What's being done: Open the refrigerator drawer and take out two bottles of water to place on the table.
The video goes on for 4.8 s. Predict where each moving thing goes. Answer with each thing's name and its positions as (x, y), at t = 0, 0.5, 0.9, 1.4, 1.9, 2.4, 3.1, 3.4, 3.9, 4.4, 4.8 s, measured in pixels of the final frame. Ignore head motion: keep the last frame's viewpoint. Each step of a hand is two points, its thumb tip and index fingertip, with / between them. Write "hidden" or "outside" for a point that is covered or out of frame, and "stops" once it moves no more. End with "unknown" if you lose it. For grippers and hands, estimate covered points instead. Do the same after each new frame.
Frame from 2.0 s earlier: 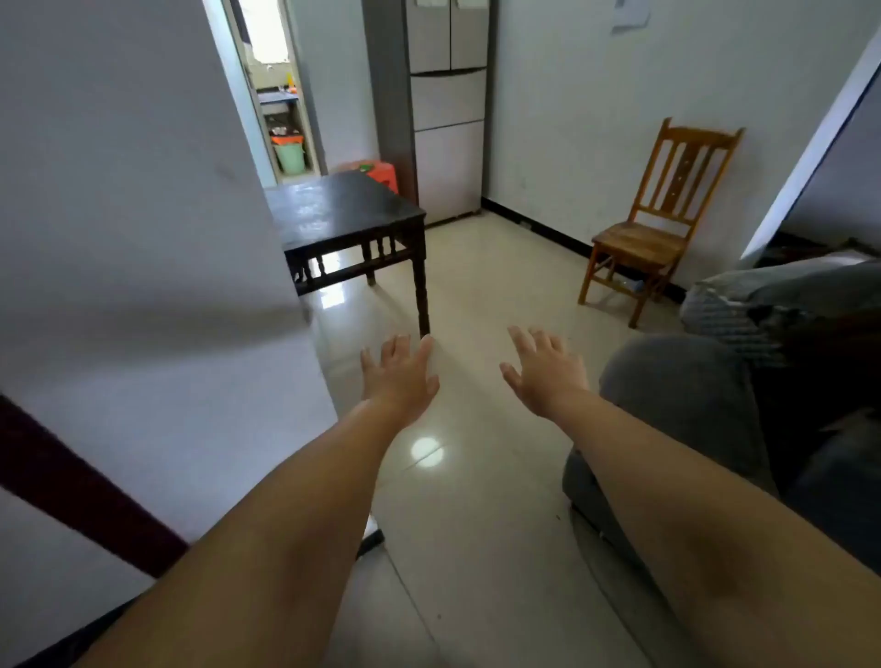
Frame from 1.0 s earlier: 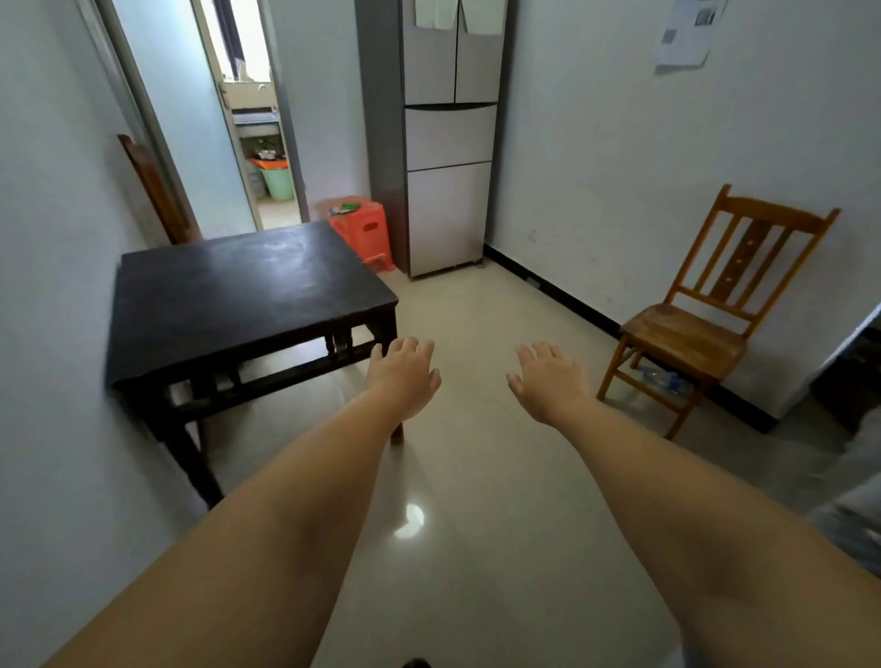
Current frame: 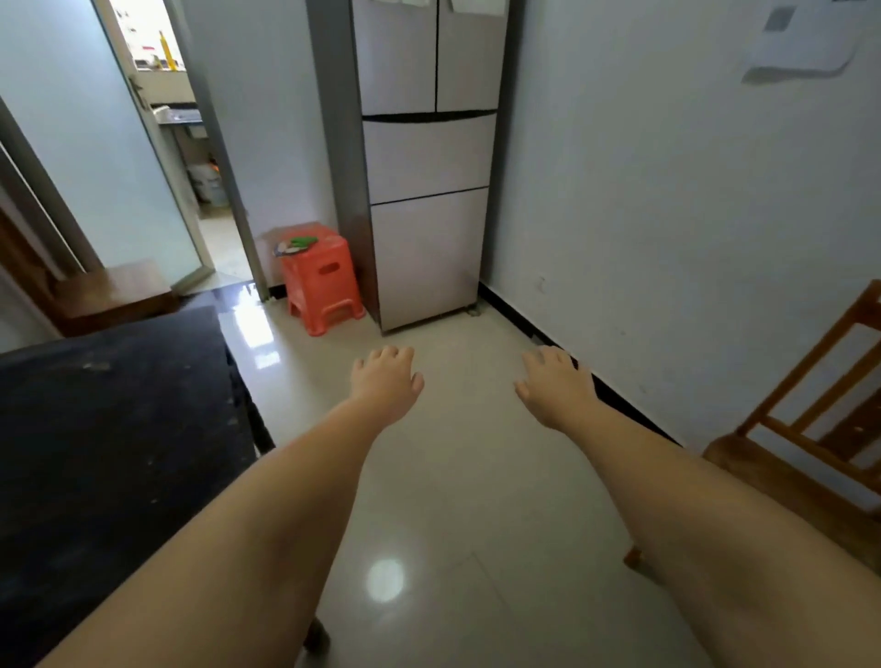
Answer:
middle refrigerator door: (429, 157) (429, 157) (429, 157) (429, 157) (429, 157) (431, 162) (451, 181) (475, 193) (519, 205) (536, 205) (537, 208)
left hand: (418, 371)/(407, 352) (412, 234)/(405, 230) (414, 202)/(407, 199) (397, 171)/(388, 173) (380, 143)/(366, 155) (374, 140)/(366, 146) (409, 161)/(401, 158) (445, 147)/(447, 134) (529, 141)/(534, 127) (560, 138)/(562, 126) (564, 138)/(566, 124)
right hand: (518, 378)/(527, 358) (480, 239)/(487, 230) (465, 200)/(469, 193) (439, 163)/(440, 156) (419, 131)/(425, 123) (405, 135)/(406, 124) (447, 137)/(439, 136) (488, 128)/(480, 130) (540, 141)/(546, 133) (576, 137)/(580, 129) (581, 136)/(585, 129)

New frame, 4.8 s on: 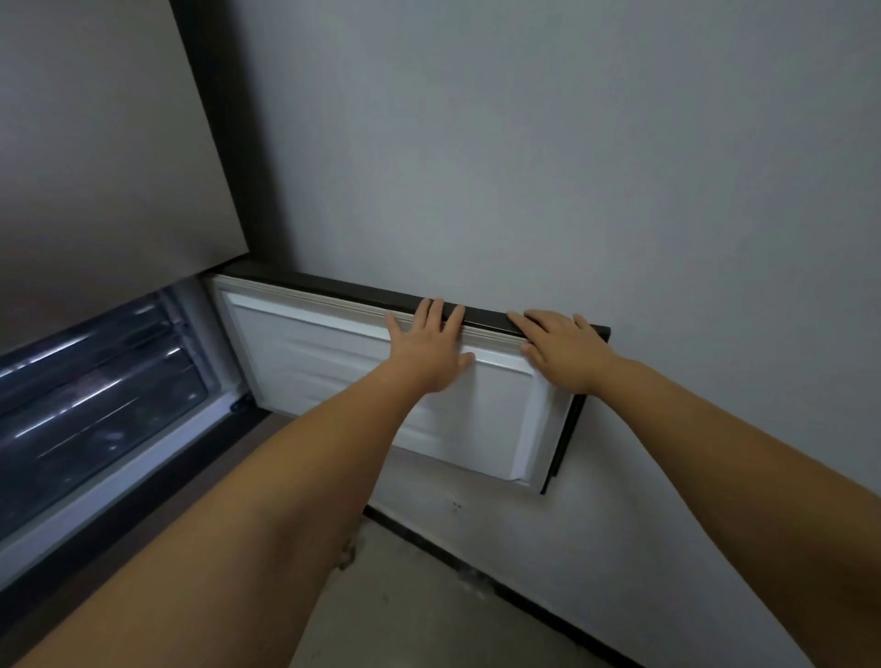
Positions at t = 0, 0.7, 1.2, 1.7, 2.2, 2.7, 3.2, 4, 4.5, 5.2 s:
middle refrigerator door: (399, 379) (379, 346) stops
clear plastic refrigerator drawer: (90, 427) (90, 427) (90, 427) (75, 445) (95, 463) (145, 508) (142, 510) outside stops
water bottle with red and white label: hidden hidden hidden hidden (17, 543) (17, 543) (17, 543) (32, 535) (50, 520) (119, 401)
water bottle with red and white label: hidden hidden hidden hidden (148, 464) (148, 464) (148, 464) (147, 475) (162, 469) (221, 380)
left hand: (474, 347)/(458, 300) (83, 520)/(94, 527) outside outside (1, 521)/outside (81, 596)/(85, 568) (113, 580)/(121, 562) (75, 535)/(46, 499) (90, 531)/(54, 505) (159, 382)/(172, 388)
right hand: (525, 343)/(515, 310) (209, 458)/(212, 468) (114, 397)/(112, 393) (122, 385)/(101, 382) (162, 416)/(138, 414) (242, 464)/(212, 466) (231, 465)/(213, 471) (108, 451)/(175, 445) (142, 447)/(227, 411) (238, 323)/(235, 352)

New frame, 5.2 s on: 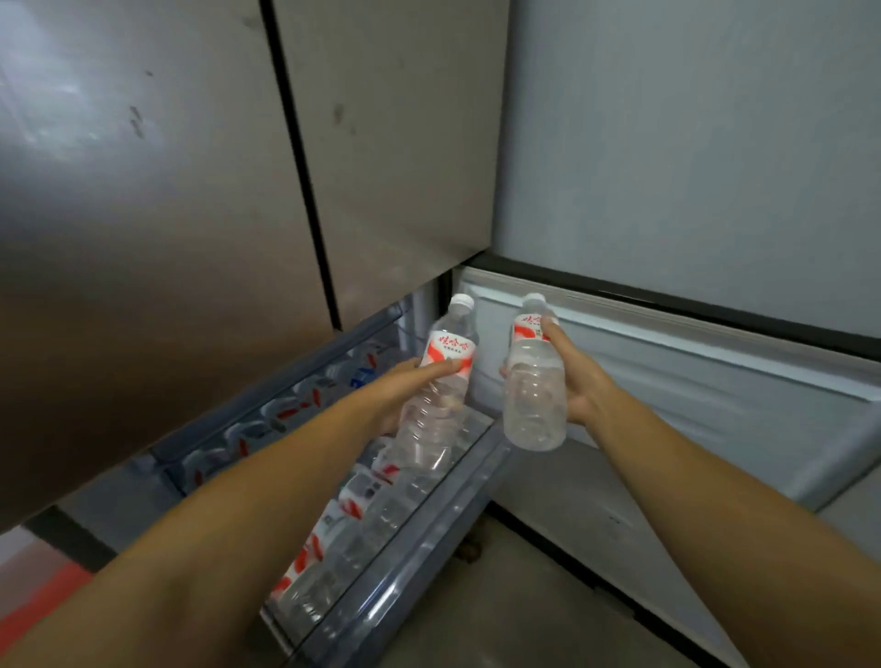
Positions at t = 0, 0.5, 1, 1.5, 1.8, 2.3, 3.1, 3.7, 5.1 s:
water bottle with red and white label: (440, 386) (608, 492) (807, 631) outside outside hidden hidden hidden hidden
water bottle with red and white label: (534, 375) (697, 502) outside outside outside hidden hidden hidden hidden
left hand: (460, 370)/(459, 377) (626, 471)/(628, 486) (864, 634)/(816, 618) outside outside unknown
right hand: (533, 318)/(515, 346) (675, 464)/(675, 463) outside outside outside unknown

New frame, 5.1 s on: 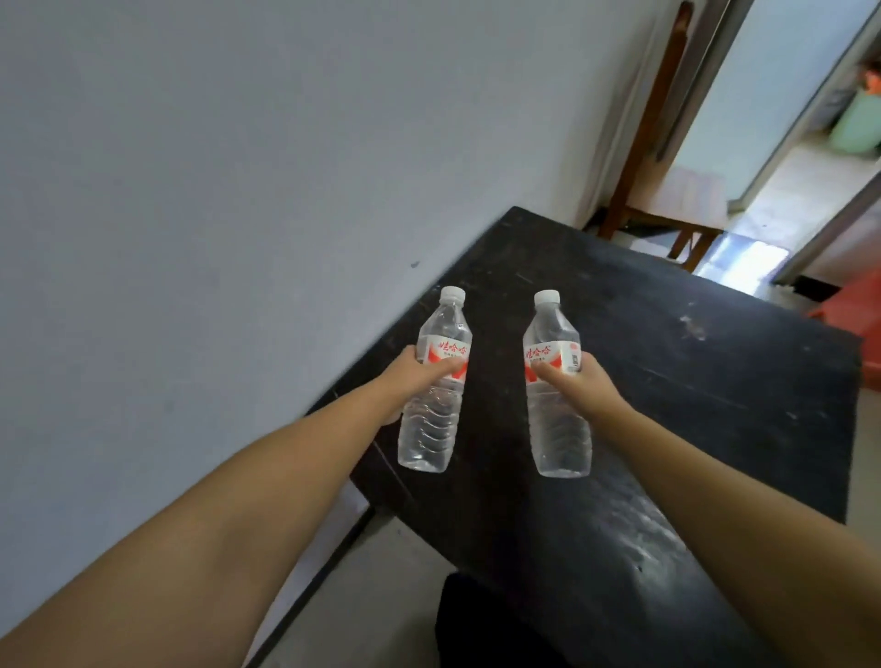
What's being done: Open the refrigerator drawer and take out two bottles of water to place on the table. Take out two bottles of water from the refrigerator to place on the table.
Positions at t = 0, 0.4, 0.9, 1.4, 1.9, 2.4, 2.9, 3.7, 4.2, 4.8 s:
water bottle with red and white label: (438, 383) (507, 237) (506, 192) (506, 197) (504, 204) (504, 204) hidden hidden hidden hidden
water bottle with red and white label: (556, 387) (592, 267) (586, 239) (585, 244) (581, 235) (581, 235) hidden hidden hidden hidden
left hand: (471, 358)/(456, 357) (529, 245)/(508, 231) (522, 209)/(501, 194) (513, 225)/(482, 210) (477, 325)/(472, 315) (316, 448)/(313, 453) outside outside unknown
right hand: (530, 362)/(535, 361) (571, 249)/(609, 231) (563, 225)/(602, 210) (559, 252)/(607, 243) (537, 327)/(538, 331) (397, 403)/(403, 406) (147, 646)/(162, 630) outside unknown

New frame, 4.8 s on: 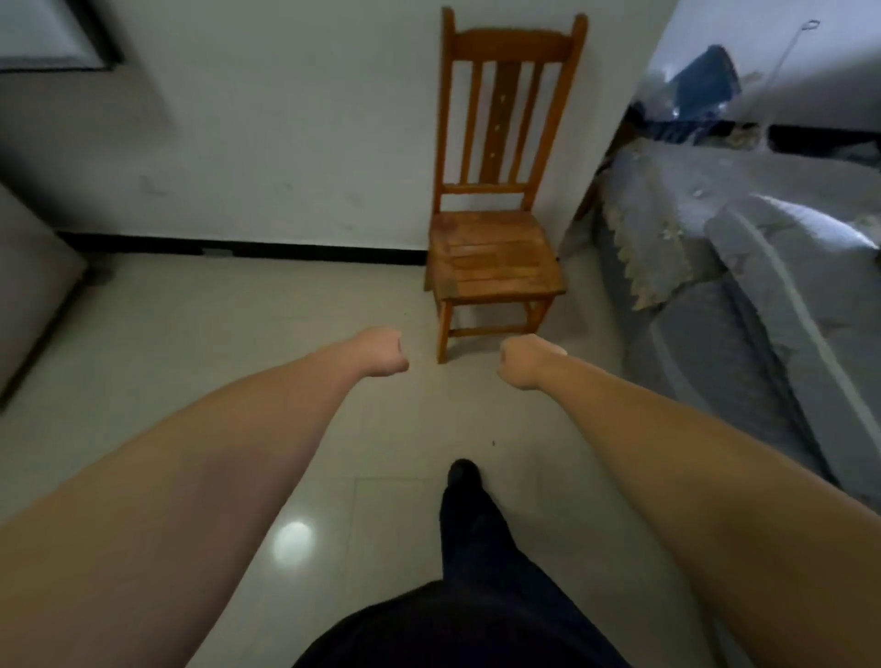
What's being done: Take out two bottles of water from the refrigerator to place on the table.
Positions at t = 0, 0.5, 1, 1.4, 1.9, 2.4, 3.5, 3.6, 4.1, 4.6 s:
left hand: (404, 362)/(393, 366) (292, 236)/(281, 239) (100, 176)/(95, 186) outside outside outside outside outside outside outside
right hand: (507, 362)/(508, 368) (366, 211)/(372, 219) (188, 162)/(198, 171) (54, 113)/(70, 126) outside outside outside outside outside outside

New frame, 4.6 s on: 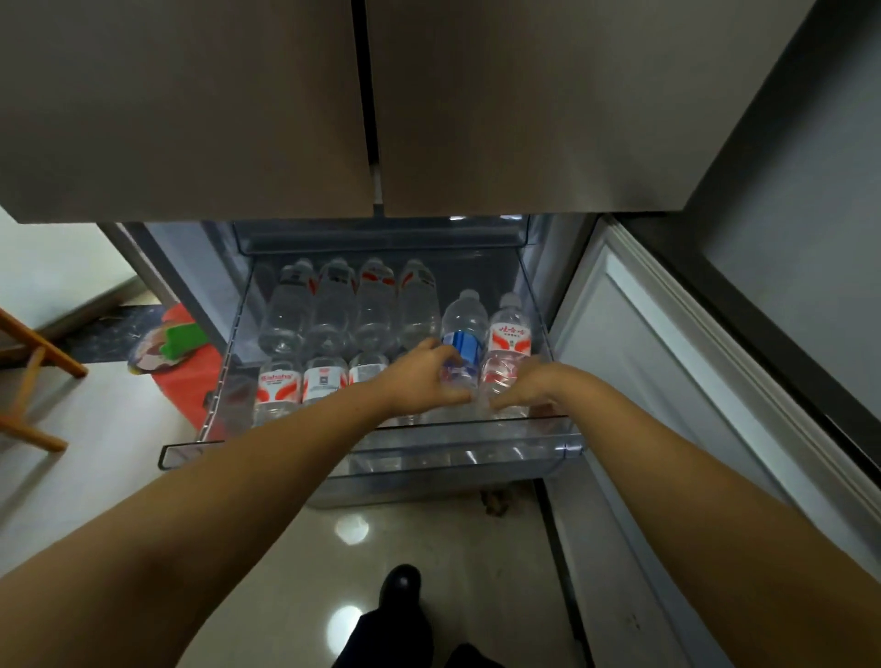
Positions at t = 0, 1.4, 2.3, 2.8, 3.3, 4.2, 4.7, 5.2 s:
water bottle with blue label: (460, 351) (475, 358) outside outside hidden hidden hidden hidden
water bottle with red and white label: (507, 354) (552, 384) outside hidden hidden hidden hidden hidden
left hand: (474, 389)/(462, 362) (510, 342)/(510, 350) outside outside unknown
right hand: (479, 405)/(501, 380) (536, 345)/(529, 347) outside unknown

